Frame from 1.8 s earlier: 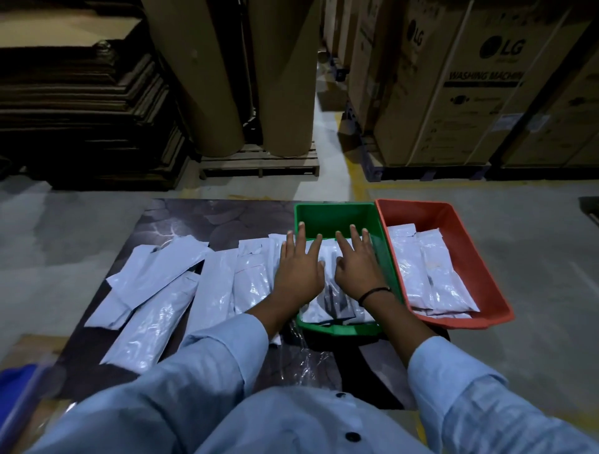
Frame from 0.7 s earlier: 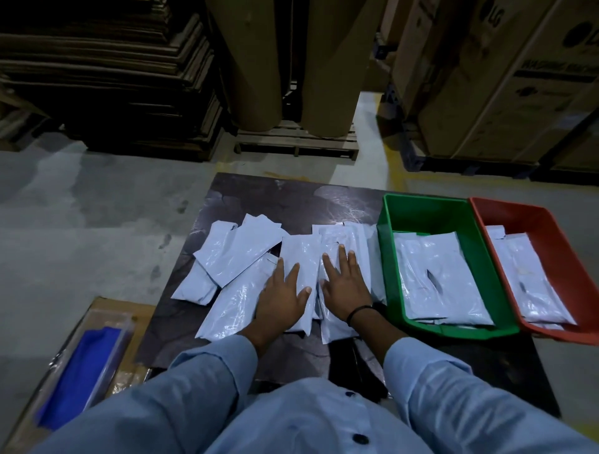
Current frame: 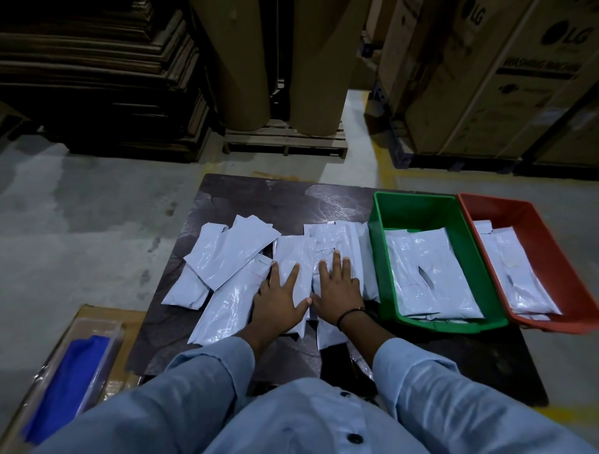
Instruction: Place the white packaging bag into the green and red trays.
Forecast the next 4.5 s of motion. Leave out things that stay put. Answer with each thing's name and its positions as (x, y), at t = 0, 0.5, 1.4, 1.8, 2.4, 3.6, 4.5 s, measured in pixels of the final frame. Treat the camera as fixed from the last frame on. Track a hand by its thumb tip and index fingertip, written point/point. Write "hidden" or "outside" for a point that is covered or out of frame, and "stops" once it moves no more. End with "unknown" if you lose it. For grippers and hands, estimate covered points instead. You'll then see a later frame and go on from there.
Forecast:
white packaging bag: (293, 281) (293, 271) (369, 213) (452, 217) (505, 233) (504, 266) (507, 269)
white packaging bag: (331, 281) (335, 276) (434, 224) (500, 241) (531, 264) (541, 272) (531, 268)
left hand: (309, 297)/(294, 263) (294, 288)/(295, 256) (376, 229)/(378, 197) (458, 230)/(465, 198) (511, 244)/(513, 211) (528, 275)/(502, 261) (459, 230)/(440, 217)
right hand: (313, 292)/(324, 259) (333, 288)/(329, 249) (435, 227)/(447, 183) (503, 244)/(517, 205) (532, 260)/(536, 231) (556, 262)/(552, 233) (472, 228)/(472, 196)

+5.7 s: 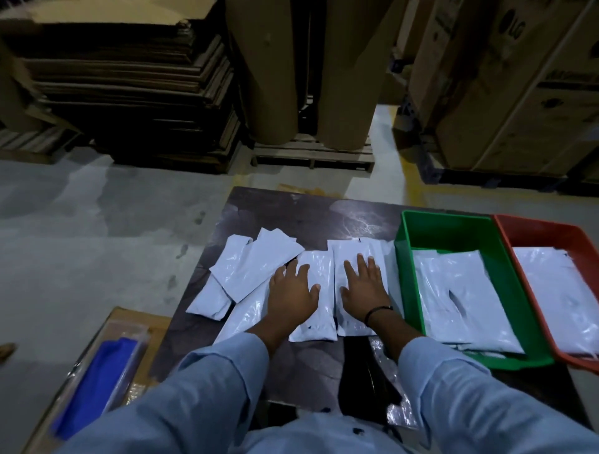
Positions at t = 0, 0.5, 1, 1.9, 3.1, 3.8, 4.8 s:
white packaging bag: (314, 295) (315, 293) (316, 290) (367, 237) (437, 298) stops
white packaging bag: (352, 286) (346, 287) (351, 281) (411, 222) (473, 294) (477, 294) (484, 294)
white packaging bag: hidden hidden hidden (365, 287) (365, 287) (365, 287) (343, 279)
white packaging bag: hidden hidden hidden (402, 286) (402, 286) (402, 286) (378, 277)
left hand: (317, 284)/(305, 265) (332, 297)/(320, 272) (328, 304)/(322, 275) (382, 240)/(380, 215) (469, 291)/(449, 265) (462, 274)/(447, 248) (285, 268)/(273, 255)
right hand: (343, 286)/(348, 258) (336, 295)/(350, 269) (357, 297)/(352, 264) (406, 245)/(412, 203) (464, 293)/(469, 270) (469, 280)/(473, 250) (343, 271)/(363, 246)

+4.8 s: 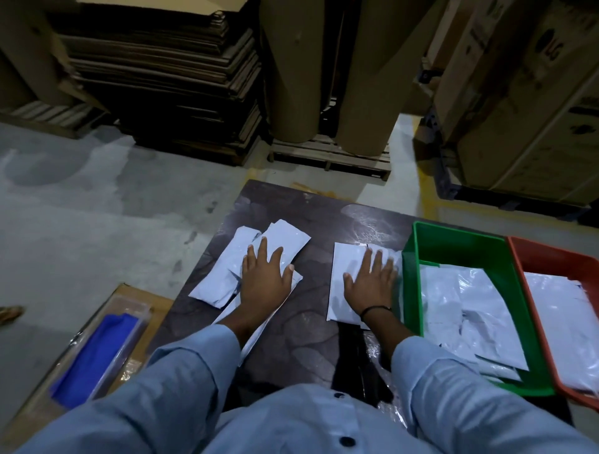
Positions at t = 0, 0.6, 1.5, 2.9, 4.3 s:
white packaging bag: (346, 283) (305, 290) (306, 294) (396, 220) (577, 298)
white packaging bag: (382, 286) (341, 294) (356, 318) (443, 228) (591, 335)
left hand: (290, 265)/(279, 250) (296, 300)/(290, 275) (327, 312)/(325, 282) (424, 238)/(426, 206) outside
right hand: (347, 275)/(370, 253) (304, 312)/(323, 286) (341, 328)/(354, 299) (449, 240)/(453, 212) (579, 345)/(593, 310)

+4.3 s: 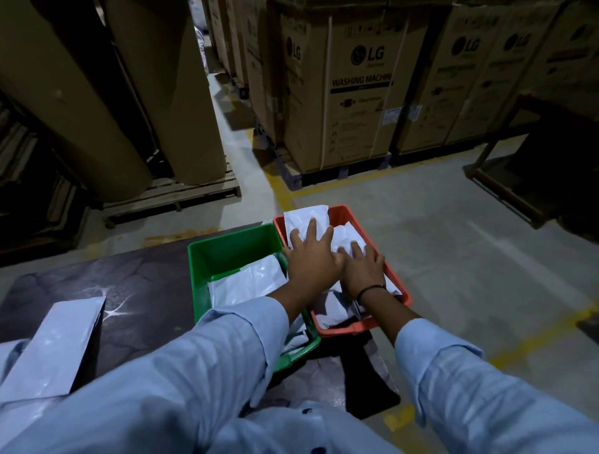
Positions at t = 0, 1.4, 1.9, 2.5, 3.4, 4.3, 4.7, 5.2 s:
white packaging bag: (310, 251) (325, 276) stops
white packaging bag: outside outside outside outside (41, 374) (74, 368) (75, 380) (65, 366)
white packaging bag: (15, 443) (15, 443) (15, 443) outside (123, 409) (149, 397) (149, 392) (123, 353)
white packaging bag: hidden hidden hidden hidden (68, 347) (104, 336) stops
flat white packaging bag: (54, 348) (54, 348) (54, 348) (54, 348) (123, 309) (136, 299) stops
left hand: (338, 252)/(329, 227) (298, 265)/(292, 244) (182, 298)/(176, 278) (38, 420)/(24, 405) (79, 418)/(76, 390) (81, 361)/(72, 331) (64, 386)/(72, 349) (57, 368)/(57, 325)
right hand: (342, 282)/(342, 249) (313, 257)/(314, 240) (207, 281)/(207, 259) (88, 362)/(92, 331) (96, 382)/(99, 352) (124, 416)/(119, 373) (126, 403)/(121, 364) (108, 362)/(98, 323)

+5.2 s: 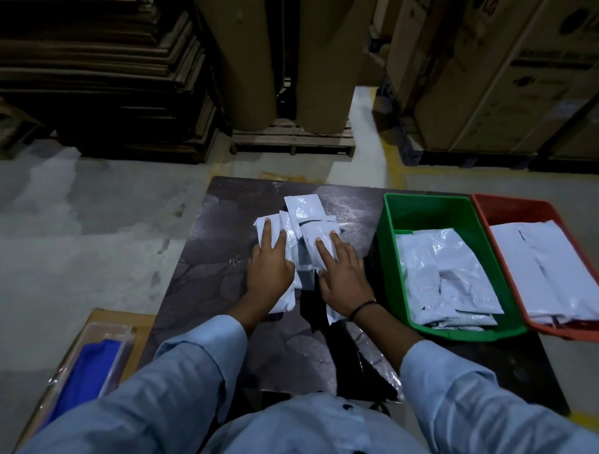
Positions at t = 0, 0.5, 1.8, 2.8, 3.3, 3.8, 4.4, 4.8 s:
white packaging bag: (275, 263) (328, 233) (429, 270) (423, 272) stops
white packaging bag: (328, 271) (376, 230) (465, 271) stops
white packaging bag: (292, 243) (292, 243) (292, 243) (292, 243) (292, 243) (294, 251) (279, 258) (273, 275)
flat white packaging bag: (310, 220) (310, 220) (310, 220) (310, 220) (310, 220) (311, 228) (318, 246) (320, 286)
left hand: (282, 264)/(285, 230) (339, 236)/(343, 201) (451, 266)/(440, 237) (424, 237)/(411, 213) (330, 236)/(312, 217) (304, 258)/(288, 237) (286, 272)/(274, 253) (289, 285)/(274, 265)
right hand: (325, 274)/(322, 240) (372, 235)/(375, 201) (450, 271)/(454, 244) (432, 244)/(434, 221) (365, 229)/(367, 207) (318, 241)/(322, 220) (320, 280)/(321, 260) (315, 290)/(322, 279)

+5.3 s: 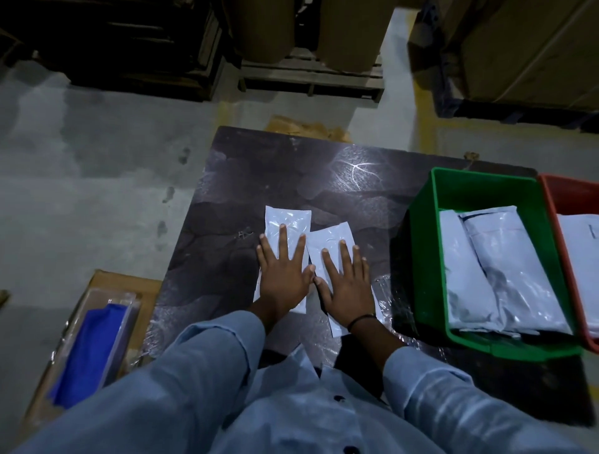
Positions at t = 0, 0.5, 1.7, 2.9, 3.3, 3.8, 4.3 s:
white packaging bag: (285, 259) (283, 259) (490, 219) outside outside (598, 258) (594, 257)
flat white packaging bag: (342, 277) (348, 278) (556, 232) outside outside outside outside
left hand: (310, 262)/(299, 233) (287, 273)/(291, 241) (507, 244)/(532, 192) outside outside outside outside/(581, 238)
right hand: (321, 278)/(329, 251) (340, 291)/(334, 261) (561, 237)/(574, 203) outside outside outside outside

